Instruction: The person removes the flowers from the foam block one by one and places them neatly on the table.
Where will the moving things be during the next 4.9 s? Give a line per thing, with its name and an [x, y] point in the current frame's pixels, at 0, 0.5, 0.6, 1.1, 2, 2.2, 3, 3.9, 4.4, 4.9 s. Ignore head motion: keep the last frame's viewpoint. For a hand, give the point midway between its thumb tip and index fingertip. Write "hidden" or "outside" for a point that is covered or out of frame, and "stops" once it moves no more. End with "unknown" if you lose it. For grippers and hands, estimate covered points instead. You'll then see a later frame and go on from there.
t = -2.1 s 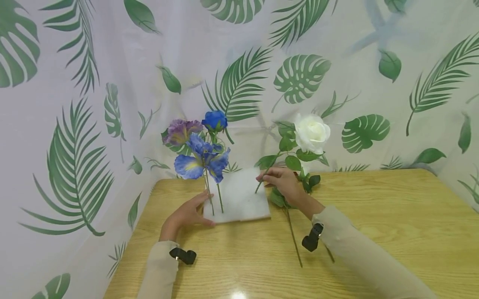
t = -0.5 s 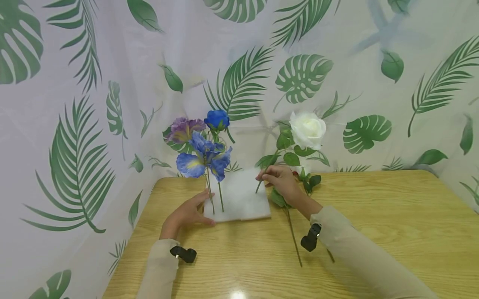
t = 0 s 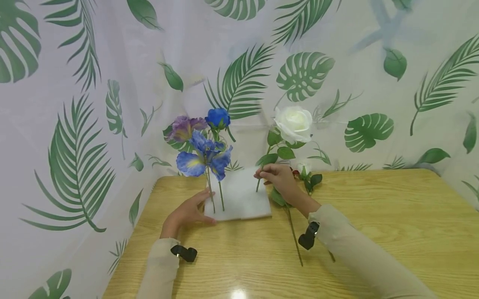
large white rose with light green stem: [284, 140] [257, 140] [260, 142] [294, 134] [288, 139] [280, 137] [296, 130] [330, 142] [333, 153] [333, 162]
right hand: [264, 171] [263, 169] [264, 170] [267, 169] [269, 168] [270, 168] [276, 171] [304, 181] [324, 192] [336, 202]

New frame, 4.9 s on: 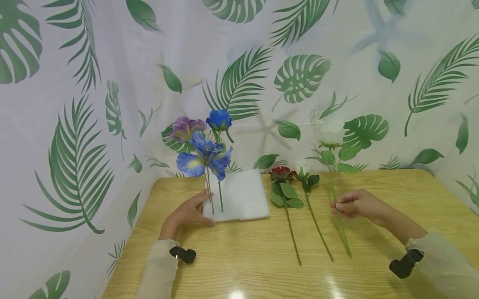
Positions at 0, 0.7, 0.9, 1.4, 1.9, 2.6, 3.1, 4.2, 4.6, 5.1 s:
large white rose with light green stem: [330, 163] [329, 179] [330, 180] [331, 187] [329, 190] [327, 192] [327, 192] [324, 189] stops
right hand: [333, 202] [338, 212] [338, 213] [338, 217] [338, 218] [338, 216] [338, 216] [334, 210] [311, 196] [268, 185]

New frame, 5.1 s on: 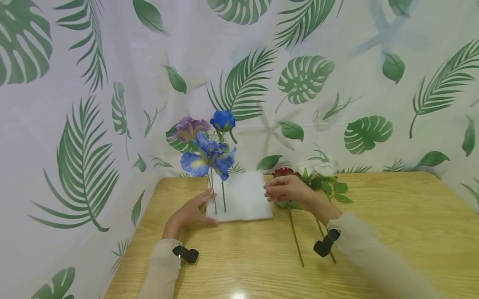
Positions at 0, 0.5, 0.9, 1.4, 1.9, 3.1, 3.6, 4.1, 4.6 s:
blue iris: [209, 162] [209, 162] [209, 162] [208, 162] [210, 167] [218, 175] [224, 168] [235, 163] [243, 160]
right hand: [271, 185] [239, 182] [228, 183] [222, 187] [221, 193] [222, 196] [222, 193] [227, 191] [240, 192]

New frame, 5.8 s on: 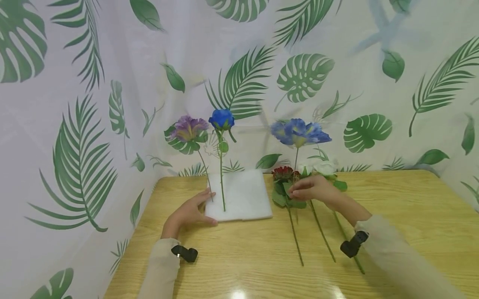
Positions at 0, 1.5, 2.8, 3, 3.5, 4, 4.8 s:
blue iris: [299, 142] [359, 160] [352, 177] stops
right hand: [295, 188] [357, 199] [365, 212] [366, 212] [366, 211] [366, 210] [358, 198]

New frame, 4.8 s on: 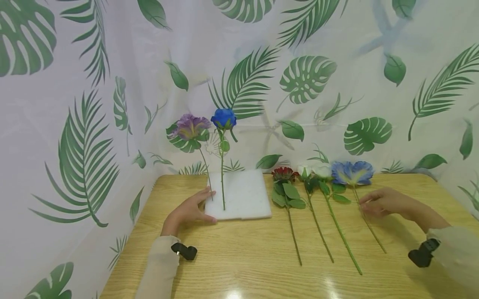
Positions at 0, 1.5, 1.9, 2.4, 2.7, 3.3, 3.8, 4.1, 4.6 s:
right hand: [357, 199] [246, 182] [237, 180] [232, 183] [232, 186] [231, 193] stops

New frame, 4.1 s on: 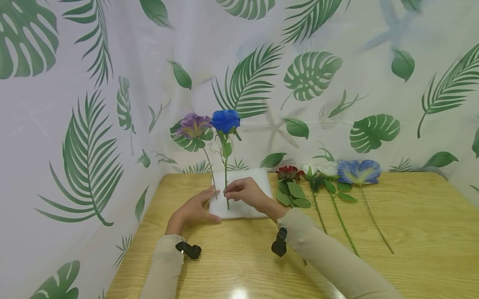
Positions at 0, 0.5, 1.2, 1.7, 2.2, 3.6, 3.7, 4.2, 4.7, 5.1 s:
blue rose: [226, 142] [227, 143] [227, 143] [232, 144] [236, 151] [235, 135] [240, 137] [277, 131] [336, 119] [368, 127]
right hand: [233, 190] [233, 190] [233, 189] [233, 189] [234, 190] [255, 190] [262, 190] [298, 186] [339, 182] [367, 187]

